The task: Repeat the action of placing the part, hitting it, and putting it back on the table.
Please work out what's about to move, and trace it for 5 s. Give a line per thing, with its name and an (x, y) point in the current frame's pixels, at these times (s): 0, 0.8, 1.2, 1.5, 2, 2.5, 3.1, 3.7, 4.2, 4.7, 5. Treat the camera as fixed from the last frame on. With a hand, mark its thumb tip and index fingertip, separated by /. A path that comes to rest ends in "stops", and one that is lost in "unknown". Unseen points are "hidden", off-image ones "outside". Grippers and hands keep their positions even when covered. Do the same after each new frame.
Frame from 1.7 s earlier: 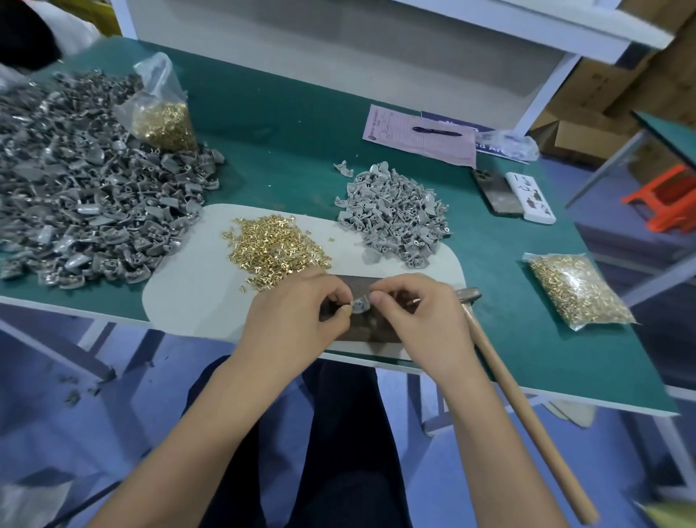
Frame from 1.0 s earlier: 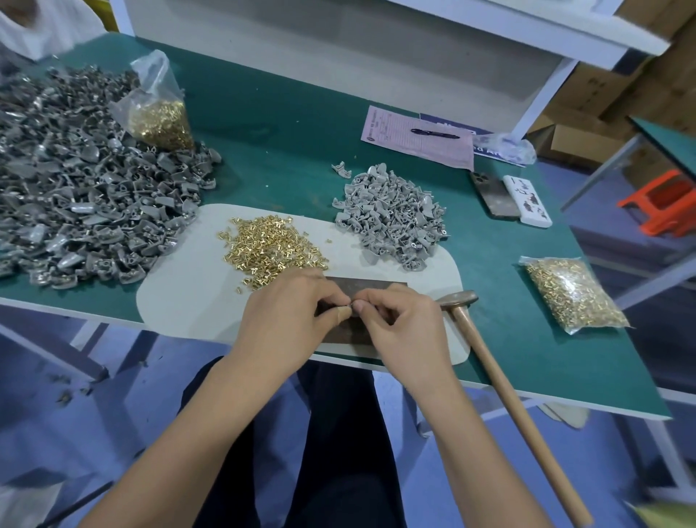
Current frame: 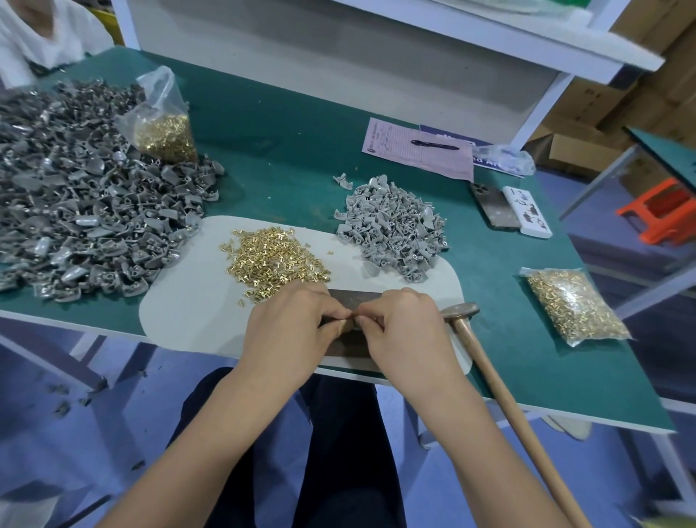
wooden-handled hammer: (508, 406) (508, 406) (508, 406) (508, 406) (500, 394) (506, 388) (482, 377) (484, 382) (510, 405) (465, 360) (465, 360)
small gray plastic clip: (353, 318) (353, 317) (353, 319) (355, 320) (356, 323) (358, 325) (360, 325) (355, 327) (361, 321) (292, 280) (165, 270)
left hand: (349, 319)/(350, 315) (351, 319)/(350, 311) (348, 318)/(349, 313) (351, 314)/(351, 311) (353, 310)/(351, 308) (354, 312)/(352, 310) (357, 316)/(355, 310) (357, 314)/(353, 308) (350, 321)/(348, 322) (283, 297)/(285, 287) (156, 274)/(159, 272)
right hand: (360, 313)/(362, 330) (362, 318)/(371, 333) (359, 319)/(363, 329) (364, 321)/(356, 318) (472, 345)/(476, 343) (482, 318)/(468, 334) (402, 309)/(394, 293) (400, 321)/(392, 301) (465, 347)/(451, 314) (298, 286)/(294, 281) (174, 265)/(170, 269)

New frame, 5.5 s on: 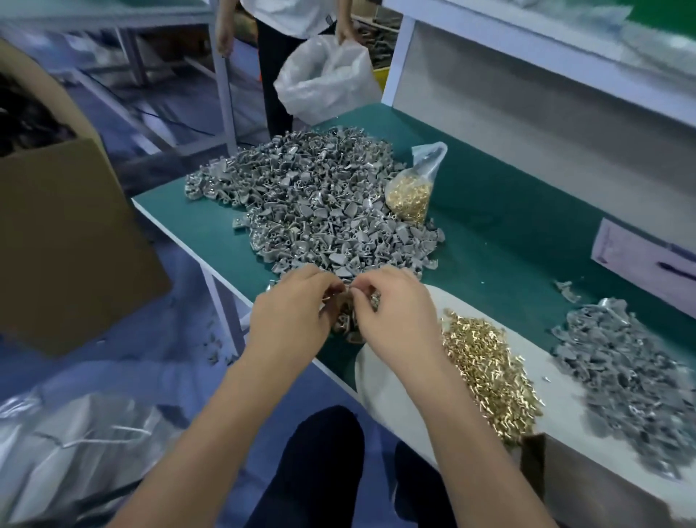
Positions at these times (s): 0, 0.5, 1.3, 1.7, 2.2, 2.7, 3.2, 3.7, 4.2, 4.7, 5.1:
small gray plastic clip: hidden hidden hidden hidden hidden hidden (620, 428) (644, 454) (618, 494) (581, 502) (579, 500)
left hand: (334, 297)/(341, 286) (347, 294)/(349, 279) (457, 397)/(459, 388) (452, 391)/(453, 386) (475, 384)/(483, 386) (585, 415)/(588, 408) (633, 436)/(608, 407) (637, 444)/(662, 443) (610, 488)/(620, 488) (595, 505)/(587, 496) (590, 503)/(581, 494)
right hand: (353, 287)/(350, 293) (368, 269)/(364, 266) (483, 385)/(482, 361) (489, 384)/(482, 377) (556, 377)/(556, 376) (660, 454)/(671, 451) (673, 471)/(690, 474) (674, 480)/(688, 477) (635, 499)/(642, 498) (583, 511)/(584, 514) (586, 507)/(582, 508)

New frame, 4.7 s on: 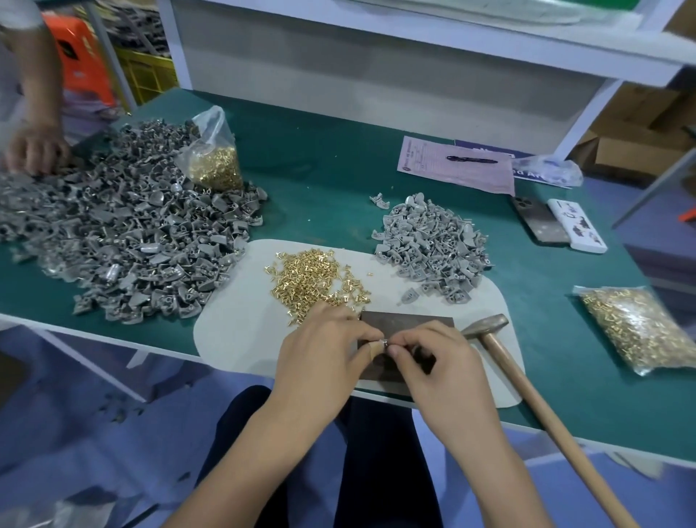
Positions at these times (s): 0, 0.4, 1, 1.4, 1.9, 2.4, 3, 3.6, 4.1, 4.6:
wooden-handled hammer: (546, 419) (546, 419) (546, 419) (546, 419) (554, 430) (558, 429) (530, 406) (515, 426) (524, 431) (579, 445)
right hand: (391, 350)/(387, 350) (392, 346)/(386, 347) (389, 337)/(384, 344) (388, 339)/(380, 333) (499, 336)/(500, 340) (508, 337)/(506, 341) (443, 330)/(437, 315) (430, 346)/(423, 322) (442, 339)/(433, 317) (520, 375)/(502, 340)

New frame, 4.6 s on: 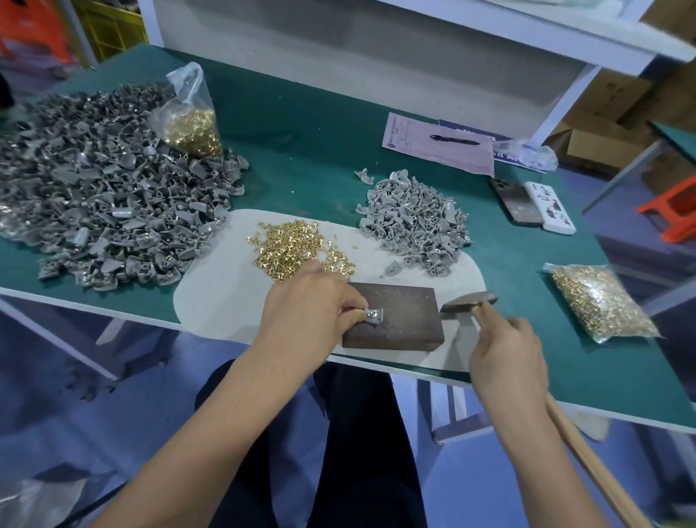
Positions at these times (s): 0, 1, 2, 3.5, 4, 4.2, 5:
wooden-handled hammer: (545, 401) (523, 390) stops
small gray plastic clip: (373, 317) (184, 265) hidden hidden hidden hidden hidden
small gray plastic clip: hidden hidden hidden (397, 267) (385, 311) (383, 312) (375, 312)
left hand: (370, 305)/(368, 302) (179, 267)/(176, 278) (271, 293)/(278, 283) (396, 269)/(386, 262) (378, 310)/(385, 304) (375, 314)/(378, 296) (372, 313)/(373, 307)
right hand: (493, 343)/(479, 311) (192, 263)/(190, 267) (304, 272)/(305, 247) (467, 276)/(449, 309) (418, 299)/(417, 305) (406, 312)/(401, 310) (381, 309)/(377, 312)

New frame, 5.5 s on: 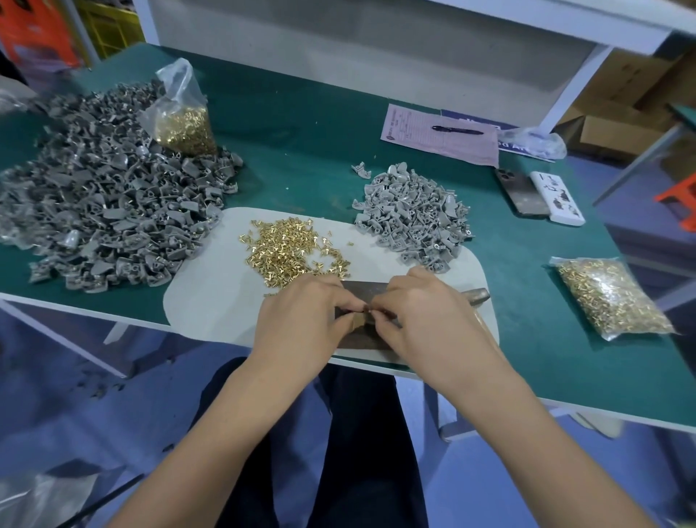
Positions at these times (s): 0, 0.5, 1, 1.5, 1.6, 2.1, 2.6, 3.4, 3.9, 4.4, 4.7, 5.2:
wooden-handled hammer: (520, 390) (520, 390) (527, 396) (536, 384) (527, 382) (514, 370) (520, 381) (511, 387) (552, 400) (529, 400) stops
small gray plastic clip: (368, 312) (368, 311) (374, 317) (374, 317) (374, 317) (373, 318) (374, 319) (372, 323) (374, 321) (284, 284) (178, 280) hidden
left hand: (367, 311)/(366, 306) (365, 310)/(364, 304) (368, 309)/(364, 307) (366, 310)/(366, 310) (366, 311)/(365, 308) (362, 307)/(368, 304) (364, 308)/(370, 305) (366, 306)/(367, 310) (364, 308)/(370, 306) (275, 289)/(279, 281) (167, 281)/(174, 280) (121, 258)/(119, 246)
right hand: (373, 304)/(372, 314) (378, 309)/(383, 324) (463, 302)/(464, 303) (461, 299)/(449, 303) (430, 307)/(425, 292) (413, 295)/(409, 279) (412, 298)/(405, 283) (410, 306)/(404, 291) (499, 346)/(484, 306) (293, 289)/(287, 278) (186, 278)/(183, 284) (146, 222)/(139, 229)

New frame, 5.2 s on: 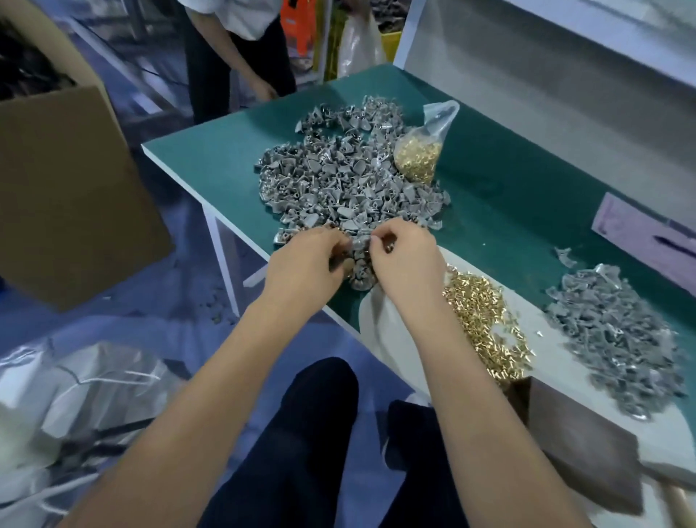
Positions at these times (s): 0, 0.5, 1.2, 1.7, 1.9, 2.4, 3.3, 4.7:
small gray plastic clip: hidden hidden hidden hidden hidden (652, 418) (575, 426) (557, 418)
left hand: (347, 256)/(348, 244) (401, 286)/(408, 286) (489, 342)/(492, 339) (612, 389)/(628, 399) (672, 438)/outside (652, 420)/(658, 414) (560, 419)/(575, 415) (545, 415)/(552, 411)
right hand: (378, 235)/(369, 238) (433, 262)/(422, 266) (526, 356)/(520, 346) (625, 412)/(630, 396) (682, 453)/(685, 437) outside (606, 441)/(604, 443) (573, 430)/(571, 431)

